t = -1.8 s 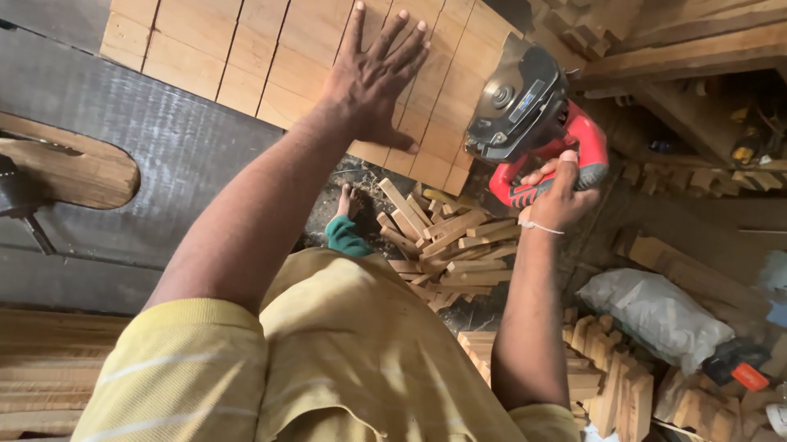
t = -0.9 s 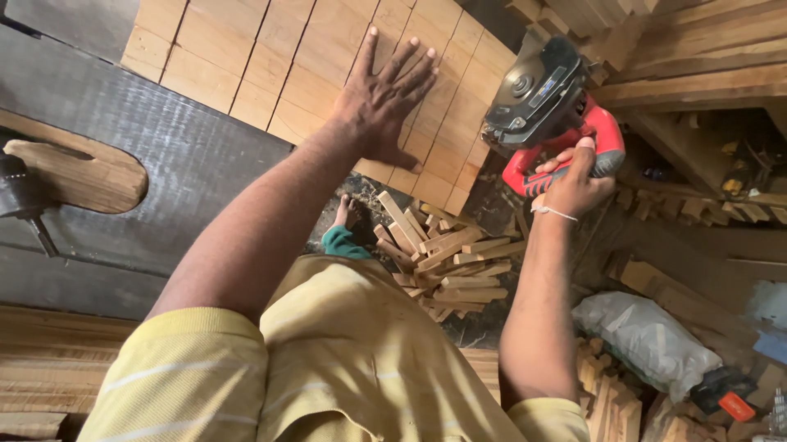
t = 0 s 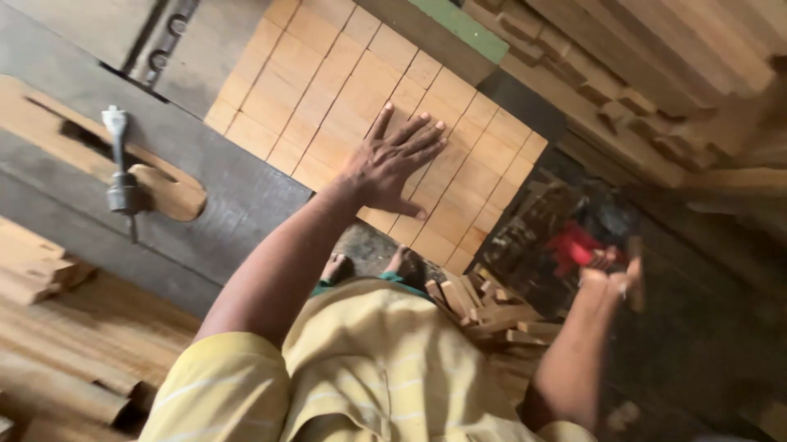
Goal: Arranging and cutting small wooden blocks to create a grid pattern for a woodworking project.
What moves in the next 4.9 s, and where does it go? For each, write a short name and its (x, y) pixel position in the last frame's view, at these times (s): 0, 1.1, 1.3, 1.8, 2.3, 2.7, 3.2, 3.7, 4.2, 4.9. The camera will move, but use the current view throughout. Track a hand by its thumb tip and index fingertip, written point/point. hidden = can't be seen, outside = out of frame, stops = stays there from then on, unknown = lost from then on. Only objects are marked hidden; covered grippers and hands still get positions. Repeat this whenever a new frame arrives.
red circular saw: (590, 239) (580, 256) (599, 284) stops
notched wooden strip: (330, 182) (330, 182) (330, 182) (387, 244) (394, 246) (398, 247) (415, 245) (408, 223) (412, 220) (419, 233)
notched wooden strip: (357, 135) (357, 135) (357, 135) (357, 135) (357, 135) (357, 135) (357, 135) (357, 135) (357, 135) (453, 175)
left hand: (423, 220)/(446, 138) (320, 166)/(283, 132) (287, 139)/(239, 108) (321, 141)/(279, 118) (329, 149)/(277, 132) (306, 156)/(263, 155) (243, 128)/(232, 128) (307, 143)/(282, 129) (322, 142)/(294, 128) (361, 83)/(331, 92)
right hand: (644, 259)/(626, 255) (582, 290)/(587, 271) (574, 307)/(581, 294) (504, 278)/(512, 274) (501, 290)/(509, 290) (505, 317)/(509, 298) (570, 349)/(604, 332) (522, 294)/(529, 291) (513, 283)/(528, 275) (556, 250)/(560, 241)

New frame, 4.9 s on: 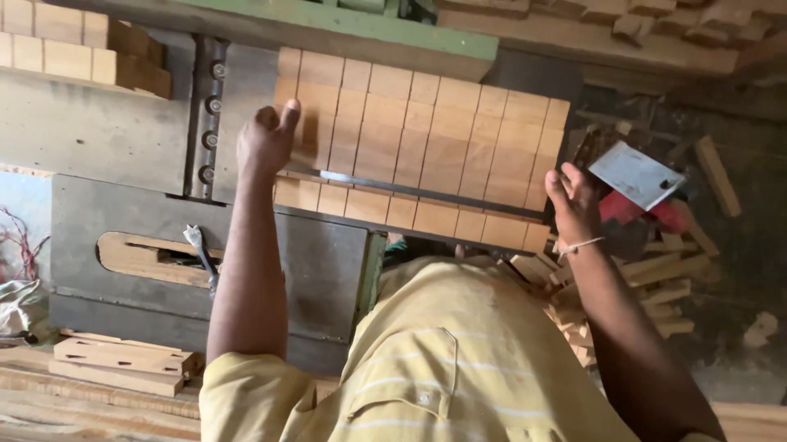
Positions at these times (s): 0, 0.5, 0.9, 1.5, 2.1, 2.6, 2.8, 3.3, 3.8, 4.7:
notched wooden strip: (416, 147) (405, 165) (404, 184) (404, 184) hidden hidden hidden hidden hidden hidden
pair of notched wooden strips: (422, 101) (422, 101) (422, 101) (422, 114) (388, 220) (391, 193) (384, 187) (284, 198) (148, 224) (66, 182)
left hand: (293, 103)/(276, 122) (283, 127)/(257, 138) (281, 90)/(253, 87) (284, 75)/(262, 103) (305, 238)/(234, 221) (410, 198)/(395, 209) (410, 182)/(388, 209) (338, 177)/(348, 169) (253, 175)/(241, 178) (215, 137)/(186, 161)
right hand: (555, 177)/(565, 163) (549, 188)/(556, 173) (575, 125)/(575, 122) (593, 118)/(599, 106) (517, 234)/(543, 155) (418, 163)/(423, 170) (408, 153)/(412, 161) (335, 150)/(348, 149) (295, 84)/(294, 59) (265, 103)/(282, 112)

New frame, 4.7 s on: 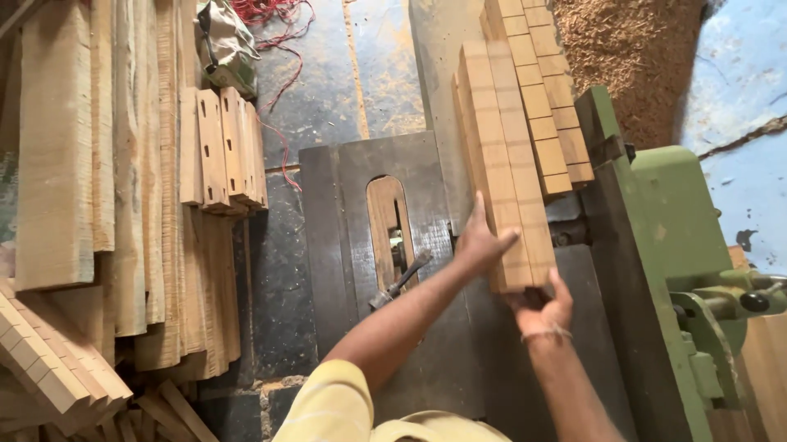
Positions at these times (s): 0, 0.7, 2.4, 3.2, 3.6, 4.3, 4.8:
pair of notched wooden strips: (507, 166) (567, 139) stops
pair of notched wooden strips: hidden hidden (137, 206) (113, 247) (141, 270) (175, 226) (239, 203)
left hand: (518, 232)/(472, 190) (494, 151)/(451, 119) (203, 297)/(178, 296) (179, 287)/(157, 300) (203, 328)/(178, 345) (265, 358)/(224, 322) unknown
right hand: (556, 270)/(533, 266) (528, 240)/(522, 239) outside (454, 384)/(462, 362) (439, 392)/(444, 367) (536, 351)/(586, 348) (518, 260)/(555, 228)

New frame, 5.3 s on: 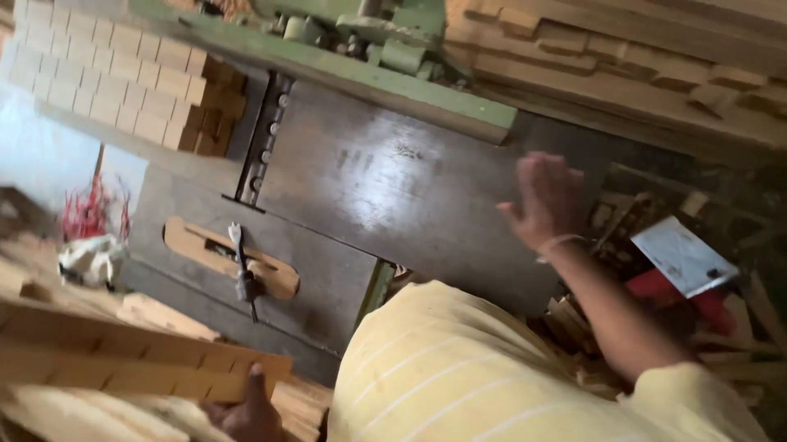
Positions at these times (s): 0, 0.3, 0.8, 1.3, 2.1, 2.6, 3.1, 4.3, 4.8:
pair of notched wooden strips: (135, 359) (388, 155) (538, 174) (493, 203) (483, 184) (481, 185) (503, 184) (564, 137) (564, 137)
left hand: (278, 382)/(241, 383) (339, 292)/(316, 266) (417, 182)/(431, 153) (397, 217)/(373, 167) (399, 186)/(369, 145) (394, 188)/(363, 147) (400, 185)/(369, 147) (319, 306)/(277, 297) outside
right hand: (495, 197)/(526, 164) (659, 218)/(663, 195) (655, 191)/(661, 187) (612, 247)/(630, 238) (600, 234)/(627, 221) (600, 238)/(626, 221) (609, 230)/(636, 214) (596, 238)/(649, 216) unknown

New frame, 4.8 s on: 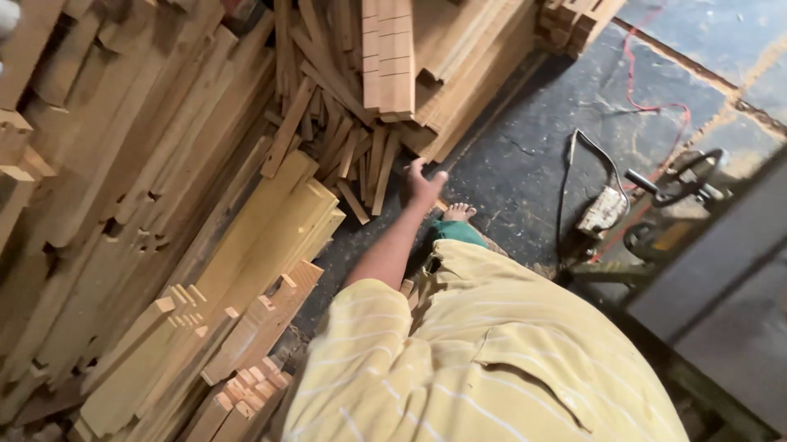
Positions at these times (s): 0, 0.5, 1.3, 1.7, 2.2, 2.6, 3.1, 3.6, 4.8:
pair of notched wooden strips: (371, 55) (371, 55) (374, 60) (561, 55) outside outside outside outside outside
left hand: (444, 175)/(424, 159) (379, 116)/(367, 125) (361, 150)/(352, 142) (417, 189)/(435, 156) outside/(690, 423) outside outside outside outside

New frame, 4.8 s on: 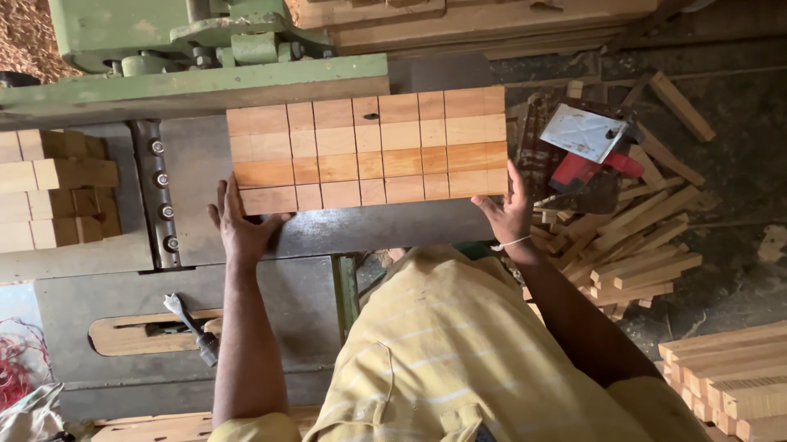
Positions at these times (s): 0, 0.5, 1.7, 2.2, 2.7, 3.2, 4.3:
pair of notched wooden strips: (371, 178) (372, 174) (343, 160) stops
pair of notched wooden strips: outside outside outside outside outside outside (355, 306)
left hand: (287, 217)/(230, 177) (287, 211)/(234, 179) (269, 215)/(190, 198) outside outside outside (330, 394)/(270, 379)
right hand: (475, 198)/(506, 160) (475, 193)/(507, 159) (492, 185)/(527, 151) (370, 228)/(375, 196) (324, 333)/(306, 315) (377, 349)/(359, 337) (490, 253)/(484, 202)

